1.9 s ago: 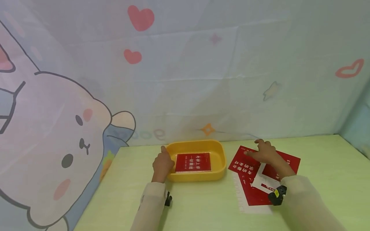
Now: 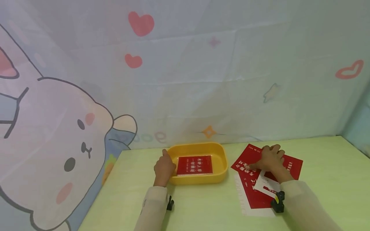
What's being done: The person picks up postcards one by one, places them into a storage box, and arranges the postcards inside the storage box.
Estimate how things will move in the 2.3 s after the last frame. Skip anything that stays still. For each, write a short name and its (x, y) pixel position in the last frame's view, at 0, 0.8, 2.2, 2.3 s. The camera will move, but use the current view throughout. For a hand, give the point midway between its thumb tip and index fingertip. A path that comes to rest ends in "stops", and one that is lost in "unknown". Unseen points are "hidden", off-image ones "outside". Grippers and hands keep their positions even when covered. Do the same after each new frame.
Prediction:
red postcard with two short lines of large white text: (249, 162) (252, 162) (253, 150) (253, 149)
right hand: (256, 156) (265, 149) unknown

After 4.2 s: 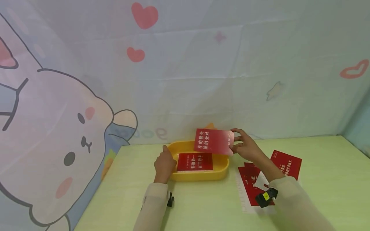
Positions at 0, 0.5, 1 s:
red postcard with two short lines of large white text: (213, 142) (203, 148) (195, 155)
right hand: (231, 135) (218, 140) (210, 145)

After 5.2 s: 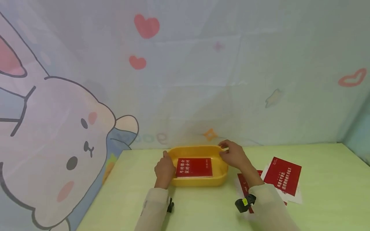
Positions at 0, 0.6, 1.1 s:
right hand: (221, 147) (246, 152) (265, 160)

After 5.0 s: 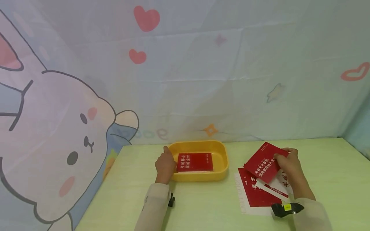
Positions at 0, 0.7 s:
red postcard with two long lines of small white text: (267, 162) (255, 155)
right hand: (278, 149) (270, 146)

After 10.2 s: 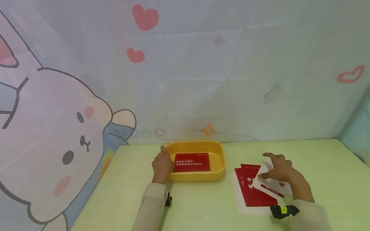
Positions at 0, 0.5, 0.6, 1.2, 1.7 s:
right hand: (261, 161) (273, 167) (275, 167) stops

